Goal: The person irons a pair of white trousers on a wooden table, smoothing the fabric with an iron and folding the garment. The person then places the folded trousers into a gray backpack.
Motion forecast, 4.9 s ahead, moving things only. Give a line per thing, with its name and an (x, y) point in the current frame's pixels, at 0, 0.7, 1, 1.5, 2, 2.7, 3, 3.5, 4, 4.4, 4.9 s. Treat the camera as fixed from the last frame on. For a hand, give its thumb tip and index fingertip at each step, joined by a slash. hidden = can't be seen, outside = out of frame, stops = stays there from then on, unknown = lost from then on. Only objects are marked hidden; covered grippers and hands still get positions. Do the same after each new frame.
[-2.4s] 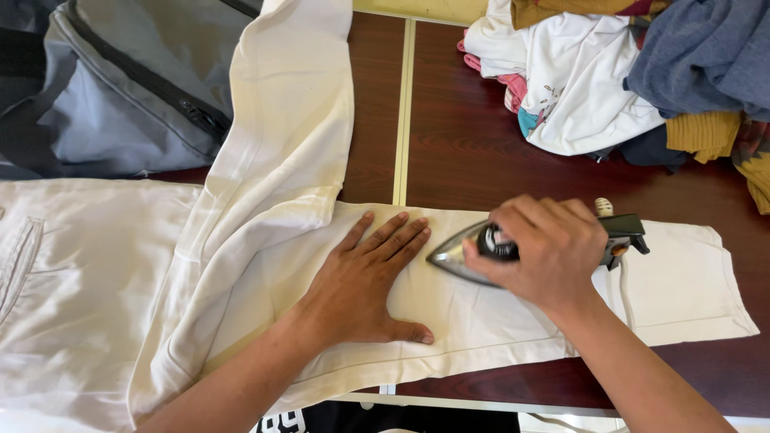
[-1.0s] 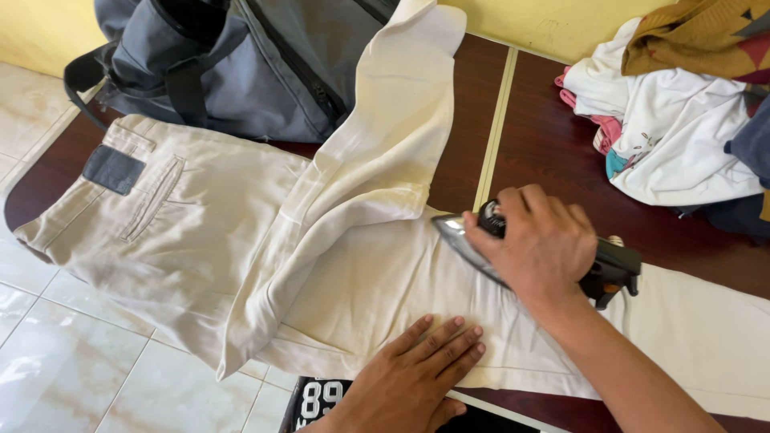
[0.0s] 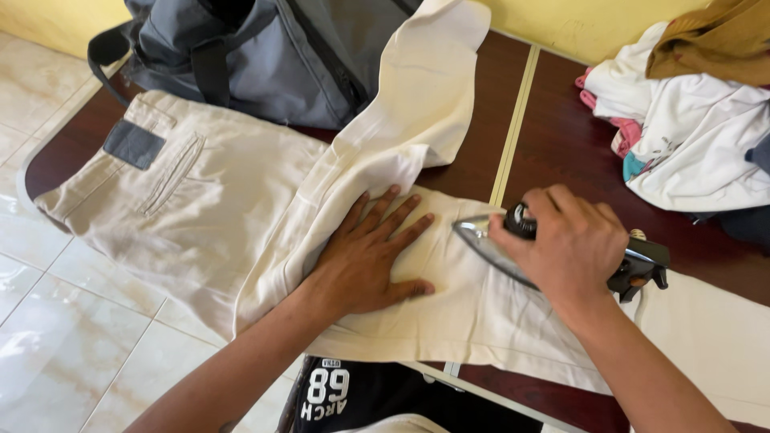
white trousers: (325, 216) (313, 219) (316, 220) (319, 214) (334, 215) (351, 205) (356, 203) (354, 227) stops
black and chrome iron: (553, 253) (462, 280) (467, 267) (451, 260) (503, 279) (444, 238) (436, 281) (559, 292) outside outside outside
left hand: (434, 291)/(431, 213) (352, 288)/(357, 241) (349, 284)/(350, 231) (339, 280)/(341, 219) (401, 342)/(381, 270) (317, 272)/(323, 231) (318, 270)/(320, 226) (474, 305)/(468, 241) (725, 375)/(754, 328) outside outside
right hand: (493, 216)/(530, 213) (391, 285)/(427, 267) (395, 259)/(430, 252) (373, 251)/(407, 239) (486, 302)/(506, 245) (402, 246)/(439, 204) (396, 310)/(410, 245) (523, 298)/(570, 251) outside outside outside

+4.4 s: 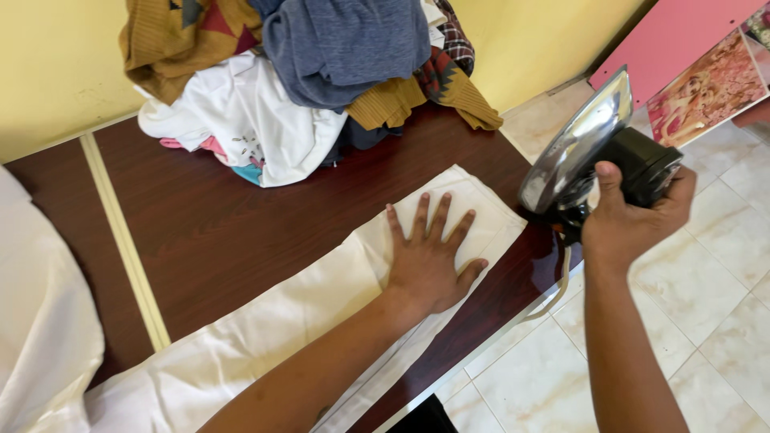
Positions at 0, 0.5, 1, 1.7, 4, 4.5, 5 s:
white trousers: (199, 379) (199, 379) (199, 379) (208, 383) (281, 357) (239, 368) (232, 355)
black and chrome iron: (596, 166) (582, 176) (574, 176) hidden hidden (499, 268) (499, 268)
left hand: (483, 259)/(467, 209) (476, 264)/(461, 210) (458, 289)/(439, 231) outside outside/(92, 420) outside outside
right hand: (602, 160)/(642, 167) (584, 185)/(602, 175) (584, 233)/(642, 194) (34, 413)/outside (464, 200)/(493, 186) (421, 263)/(427, 236) (458, 277)/(492, 250)

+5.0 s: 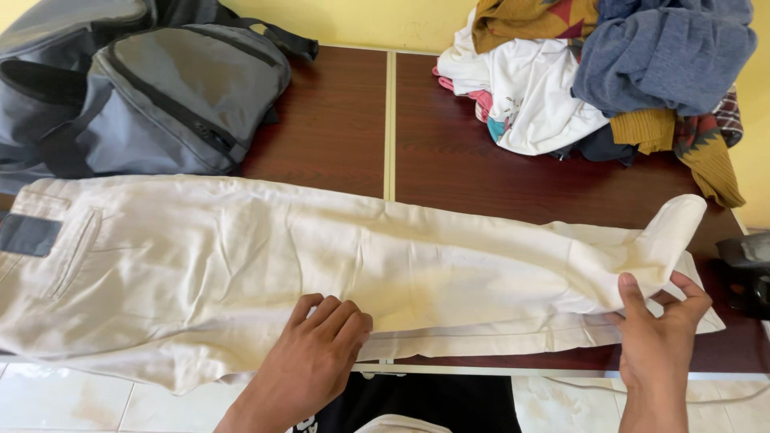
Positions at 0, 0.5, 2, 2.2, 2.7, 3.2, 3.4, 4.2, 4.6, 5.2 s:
white trousers: (331, 271) (317, 287) (338, 315) (381, 297) (439, 295) (428, 247) (424, 245) (411, 248) (385, 261) (329, 272)
left hand: (354, 340)/(363, 330) (301, 384)/(300, 352) (366, 298)/(366, 235) (369, 284)/(372, 214) (464, 258)/(482, 211) (556, 258)/(568, 210) (541, 223)/(535, 218) (531, 222)/(537, 207) (527, 276)/(539, 226) (354, 342)/(354, 283)
right hand: (624, 284)/(670, 278) (609, 290)/(689, 279) (481, 302)/(492, 262) (573, 302)/(593, 277) (667, 253)/(686, 229) (740, 272)/(756, 273) (713, 301)/(740, 285) (681, 248)/(700, 257) (679, 253)/(724, 250) (530, 250)/(561, 201)

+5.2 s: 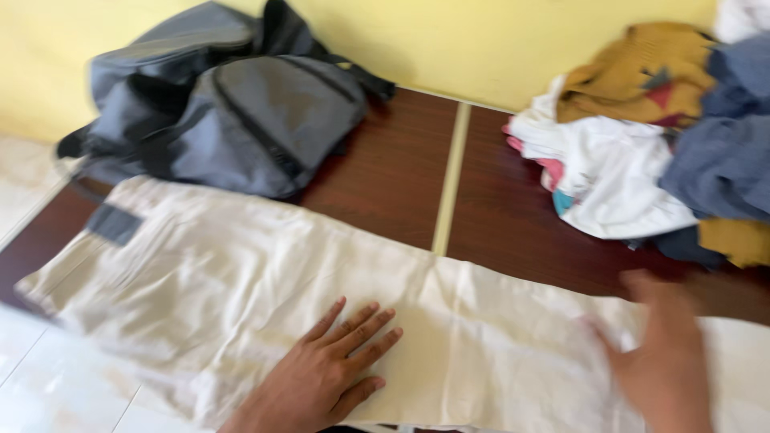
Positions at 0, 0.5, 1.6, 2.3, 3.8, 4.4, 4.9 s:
white trousers: (373, 301) (360, 302) (333, 304) (427, 311) (389, 308) (390, 304) (393, 293)
left hand: (383, 378)/(395, 319) (230, 339)/(212, 294) (181, 276)/(161, 232) outside/(659, 386) (556, 295)/(545, 277) (575, 299)/(553, 285) (638, 311)/(621, 292)
right hand: (585, 329)/(632, 286) (397, 408)/(383, 323) (316, 324)/(306, 268) (766, 412)/outside outside/(656, 397) (636, 423)/(668, 402) (646, 430)/(667, 398)

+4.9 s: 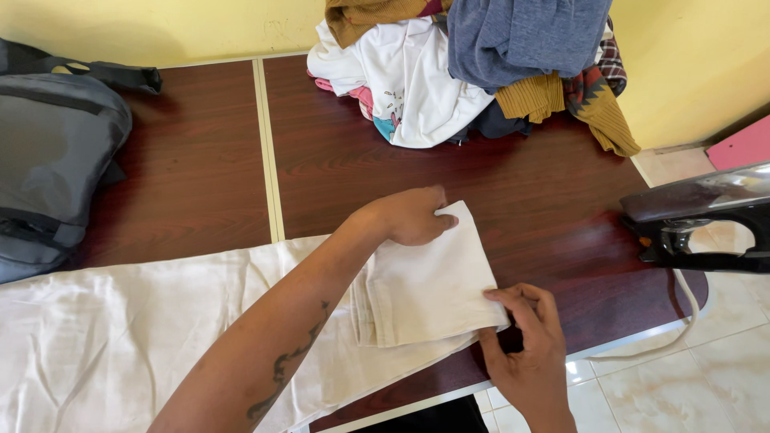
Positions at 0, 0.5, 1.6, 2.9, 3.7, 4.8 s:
white trousers: (229, 313) (233, 312) (249, 301) (240, 324) stops
black and chrome iron: (700, 223) (700, 223) (700, 223) (515, 263) (497, 272) (540, 285)
left hand: (456, 221)/(445, 206) (453, 222)/(476, 210) (469, 205)/(458, 199) (437, 332)/(409, 229) (435, 348)/(399, 224) (456, 332)/(441, 227)
right hand: (487, 326)/(491, 293) (508, 322)/(502, 303) (439, 300)/(473, 248) (464, 262)/(504, 238) (462, 280)/(489, 234) (496, 269)/(531, 228)

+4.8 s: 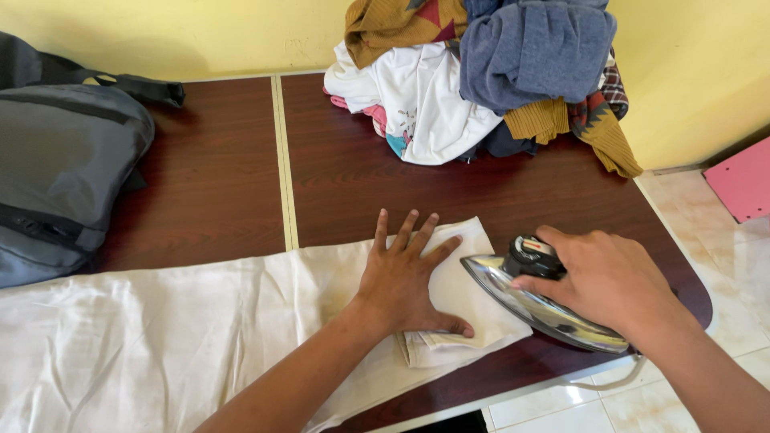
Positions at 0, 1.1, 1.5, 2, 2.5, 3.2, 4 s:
white trousers: (247, 331) (247, 331) (247, 331) (247, 331) (247, 331) (263, 302) (320, 324)
black and chrome iron: (553, 295) (542, 259) (554, 270) (539, 294) (601, 283) (619, 226) (623, 251)
left hand: (467, 340)/(453, 236) (468, 339)/(441, 222) (469, 341)/(442, 222) (461, 352)/(443, 227) (467, 323)/(447, 223) (471, 247)/(489, 229) (438, 219)/(458, 209)
right hand: (509, 278)/(542, 239) (511, 262)/(533, 219) (523, 276)/(543, 239) (514, 306)/(522, 263) (576, 300)/(582, 259) (575, 223)/(629, 180) (492, 311)/(518, 298)

